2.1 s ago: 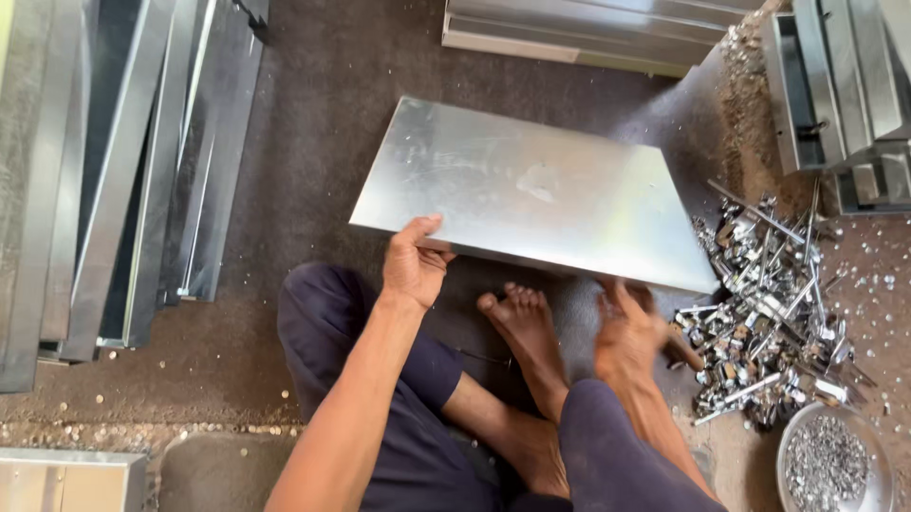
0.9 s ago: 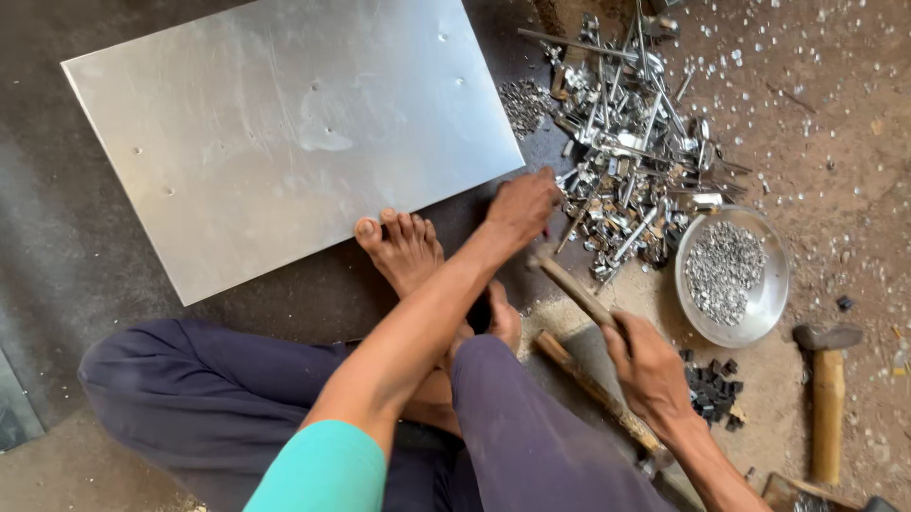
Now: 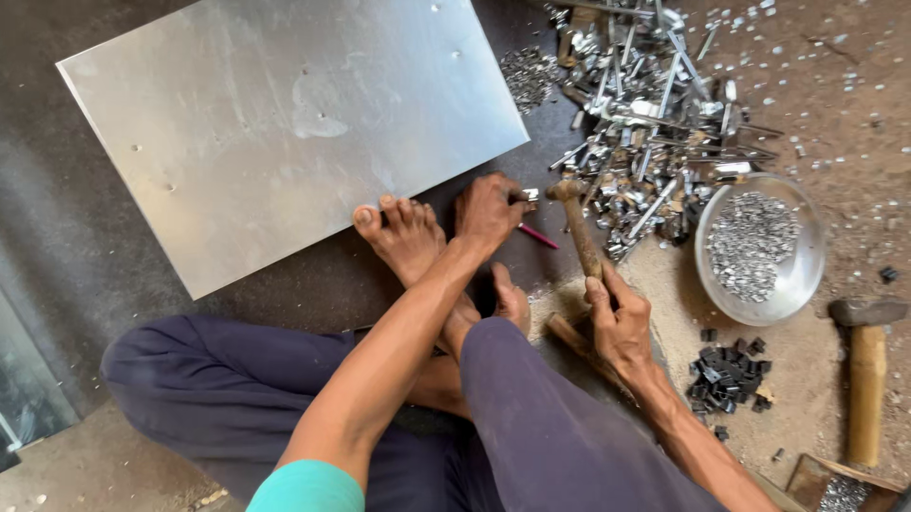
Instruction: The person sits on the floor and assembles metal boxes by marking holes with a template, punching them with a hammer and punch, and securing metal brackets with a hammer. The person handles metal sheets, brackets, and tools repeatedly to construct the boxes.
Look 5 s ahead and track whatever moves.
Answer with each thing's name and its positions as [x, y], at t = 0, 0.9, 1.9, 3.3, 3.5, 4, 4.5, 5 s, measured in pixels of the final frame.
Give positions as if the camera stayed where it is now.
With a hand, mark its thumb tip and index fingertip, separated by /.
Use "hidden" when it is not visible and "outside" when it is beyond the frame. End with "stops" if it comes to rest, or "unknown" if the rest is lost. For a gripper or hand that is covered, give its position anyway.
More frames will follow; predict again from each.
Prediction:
large rectangular metal panel: [295, 124] [295, 124] [309, 141] [269, 147] stops
wooden-handled ball-peen hammer: [584, 249] [619, 306] stops
sliding latch bolt with hasp: hidden hidden hidden [414, 183] [415, 195] [374, 305] [392, 309] [359, 196]
small metal guide bracket: hidden hidden hidden [337, 226] [368, 240] [378, 326] [403, 327] [346, 215]
small metal guide bracket: hidden hidden [319, 213] [319, 213] [319, 213] [340, 208] [354, 256] [356, 166]
small metal latch staple: hidden hidden [278, 203] [278, 203] [278, 203] [278, 203] [278, 203] [310, 199]
left hand: [531, 207]/[526, 199] [523, 198]/[537, 198] [172, 196]/[165, 225] [341, 235]/[329, 217] [346, 232]/[330, 214] [323, 219]/[326, 214] [330, 264]/[314, 232] [309, 207]/[314, 202]
right hand: [599, 287]/[603, 261] [593, 165]/[612, 159] [586, 51]/[608, 48] [427, 217]/[423, 213] [440, 226]/[433, 221] [407, 295]/[409, 310] [420, 289]/[413, 296] [401, 212]/[384, 206]

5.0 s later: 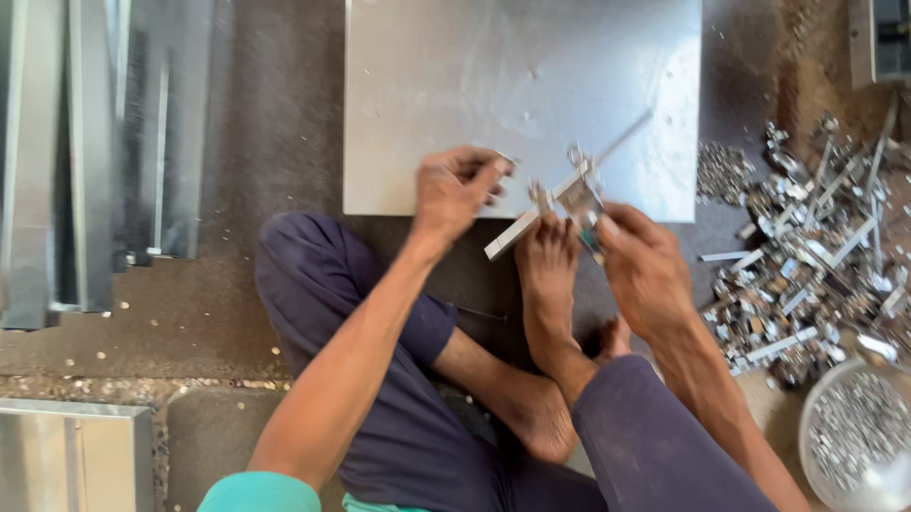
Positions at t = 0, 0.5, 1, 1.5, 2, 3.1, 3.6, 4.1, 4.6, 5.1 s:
sliding latch bolt with hasp: [572, 188] [542, 185] [530, 188] [529, 190] [527, 193] [535, 189] [530, 183] stops
small metal guide bracket: [541, 196] [530, 182] [527, 203] [525, 206] stops
small metal guide bracket: [581, 161] [560, 151] [528, 162] [525, 164] [527, 158] [527, 138] stops
small metal latch staple: [501, 164] hidden hidden hidden hidden [557, 185] stops
pink marker pen: [657, 306] [657, 306] [657, 306] [657, 306] [657, 306] [580, 201] [542, 198] [542, 199] [514, 201] [545, 129]
left hand: [504, 171]/[508, 169] [498, 232]/[500, 217] [512, 207]/[512, 193] [511, 207]/[509, 194] [530, 149]/[510, 129] [526, 196]/[525, 109] stops
right hand: [606, 221]/[586, 207] [580, 191]/[568, 178] [556, 207]/[546, 178] [568, 204]/[542, 171] [561, 210]/[543, 172] [571, 208]/[576, 195] [538, 207]/[538, 193] [537, 207]/[538, 189] [515, 207]/[510, 192] [546, 134]/[546, 126]

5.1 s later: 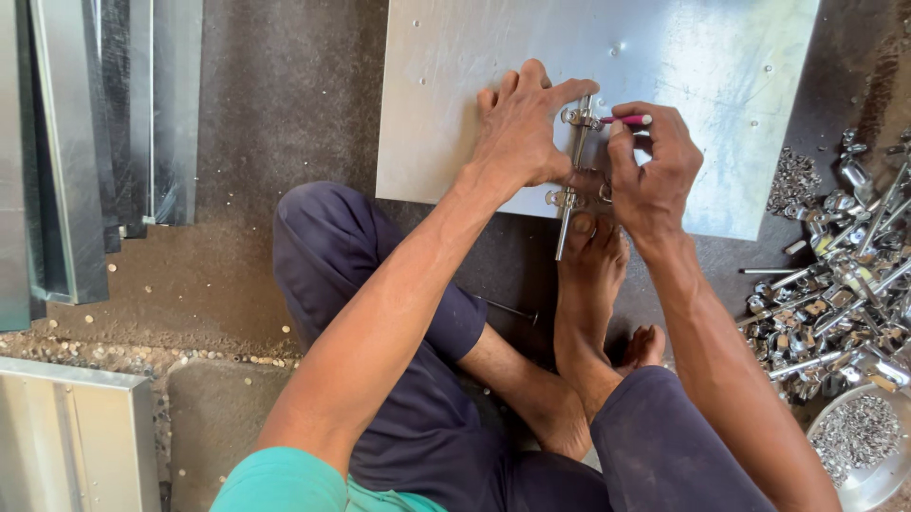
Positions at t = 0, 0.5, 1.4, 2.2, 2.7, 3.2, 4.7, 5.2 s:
large rectangular metal panel: [591, 94] [591, 94] [591, 94] [591, 94] [591, 94] [591, 94] [658, 90] [669, 140]
sliding latch bolt with hasp: [578, 179] [576, 176] [572, 177] [588, 186] [367, 118] stops
small metal guide bracket: [582, 118] [579, 115] [370, 72] stops
small metal latch staple: [622, 185] [622, 185] [622, 185] [622, 185] [628, 186] [626, 188] [723, 281] [723, 281]
pink marker pen: [626, 121] [620, 118] [661, 190] [697, 213] [660, 210] [655, 189] [677, 288] [677, 288]
left hand: [581, 190]/[590, 88] [570, 181]/[592, 92] [566, 185]/[577, 81] [603, 193]/[600, 173] [618, 204]/[622, 178] [612, 201]/[619, 181] [476, 119]/[497, 136] [505, 170]/[511, 174]
right hand: [621, 123]/[621, 113] [616, 128]/[614, 117] [663, 185]/[651, 180] [682, 209]/[682, 199] [644, 211]/[644, 195] [645, 194]/[647, 180] [809, 177]/[792, 201] [781, 211]/[781, 228]

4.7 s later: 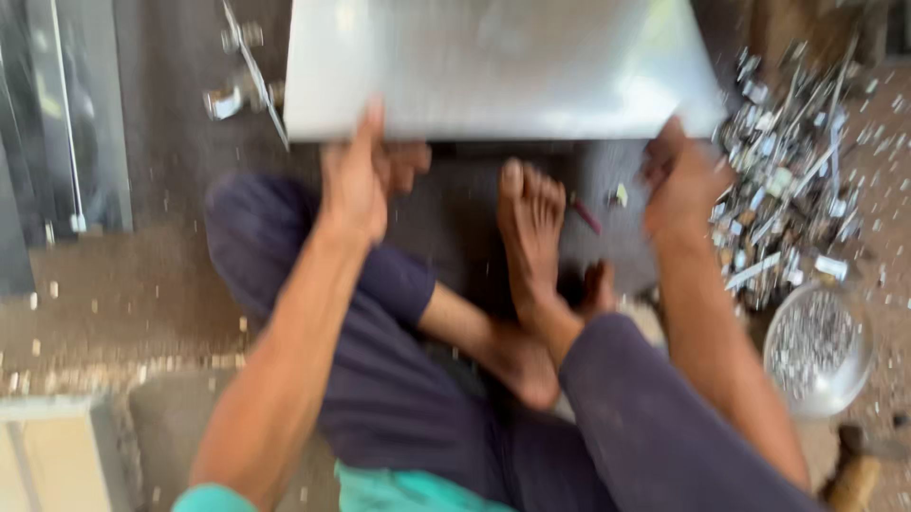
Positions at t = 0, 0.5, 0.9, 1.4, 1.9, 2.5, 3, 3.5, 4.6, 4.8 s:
large rectangular metal panel: [495, 43] [510, 79] [524, 87] [528, 104] stops
wooden-handled ball-peen hammer: hidden [660, 341] [660, 341] [657, 329] [627, 265] [729, 220] [618, 234] [662, 232] [665, 233] [756, 218]
round-headed steel punch: hidden hidden hidden [413, 193] [507, 160] [510, 158] [515, 161] [540, 159] [575, 126] [579, 133]
left hand: [371, 104]/[401, 120] [416, 151]/[430, 158] [433, 194]/[440, 190] [454, 222]/[452, 218] [515, 171]/[511, 158] [519, 164]/[519, 148] [521, 164]/[523, 148] [546, 167]/[542, 153] [579, 145]/[576, 136] [579, 148]/[577, 136]
right hand: [681, 114]/[673, 137] [674, 151]/[677, 167] [667, 186]/[659, 197] [664, 348]/[687, 351] [640, 339]/[644, 311] [694, 304]/[690, 309] [630, 296]/[628, 275] [664, 309]/[671, 280] [660, 305]/[663, 285] [710, 304]/[708, 290]

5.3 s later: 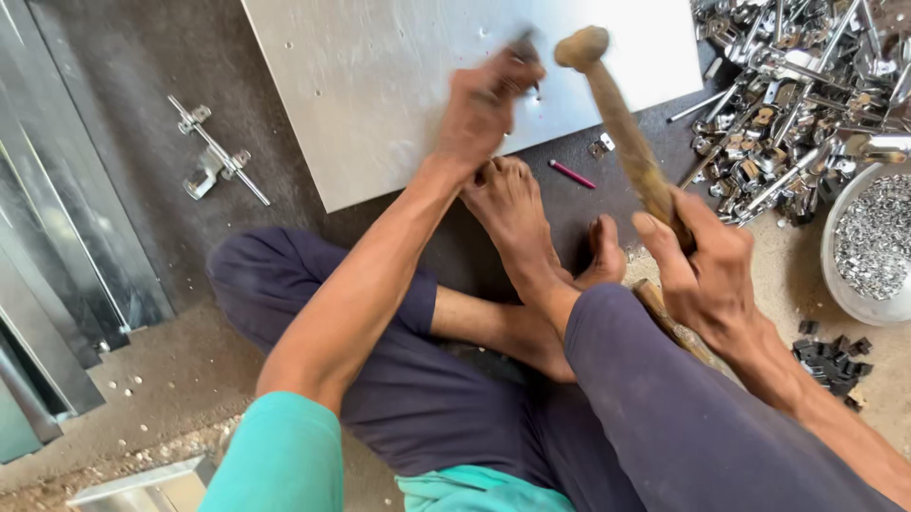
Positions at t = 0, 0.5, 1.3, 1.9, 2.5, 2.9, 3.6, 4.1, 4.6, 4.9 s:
wooden-handled ball-peen hammer: [626, 139] [668, 154] [745, 22] [510, 124] [486, 121] [517, 86] [553, 58] [611, 104] [660, 199] [648, 226]
round-headed steel punch: [524, 57] [540, 79] [210, 110] [275, 79] [377, 36] [454, 40] [434, 14] [489, 11] [368, 79] hidden
left hand: [526, 61]/[532, 47] [545, 94]/[546, 72] [293, 105]/[271, 91] [308, 80]/[299, 58] [400, 42]/[399, 36] [460, 54]/[453, 30] [461, 35]/[463, 24] [489, 37]/[484, 16] [405, 104]/[416, 120] [447, 249]/[413, 219]
right hand: [648, 219]/[659, 191] [670, 246]/[672, 220] [680, 96]/[706, 107] [578, 180]/[588, 152] [550, 173]/[562, 145] [587, 165]/[587, 156] [602, 158]/[603, 133] [628, 139]/[628, 130] [693, 248]/[706, 216] [695, 264]/[707, 241]

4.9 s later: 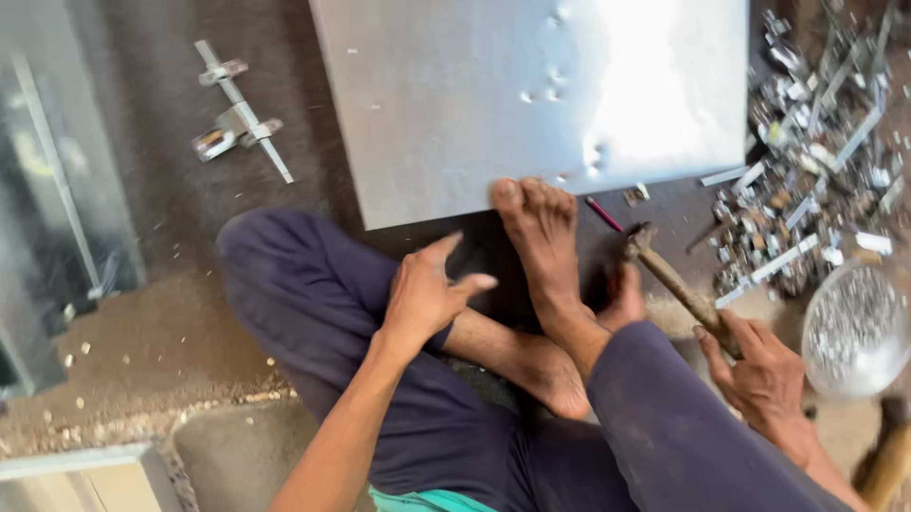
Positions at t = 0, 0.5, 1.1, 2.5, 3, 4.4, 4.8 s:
wooden-handled ball-peen hammer: [683, 292] [656, 291] stops
sliding latch bolt with hasp: [239, 118] [239, 118] [275, 118] [248, 141] stops
small metal guide bracket: [260, 132] hidden hidden [503, 180] [531, 209] [554, 133] [566, 128]
small metal guide bracket: [222, 73] [222, 73] [274, 64] [255, 87] stops
left hand: [487, 269]/[455, 230] [344, 143]/[345, 151] [281, 139]/[248, 110] [511, 207]/[517, 179] [527, 224]/[532, 202] [542, 118]/[539, 103] [548, 128]/[550, 121]
right hand: [706, 335]/[720, 315] [685, 209]/[681, 196] [735, 142]/[746, 129] [537, 201]/[538, 194] [558, 193]/[553, 184] [568, 137]/[574, 117] [568, 139]/[574, 121]

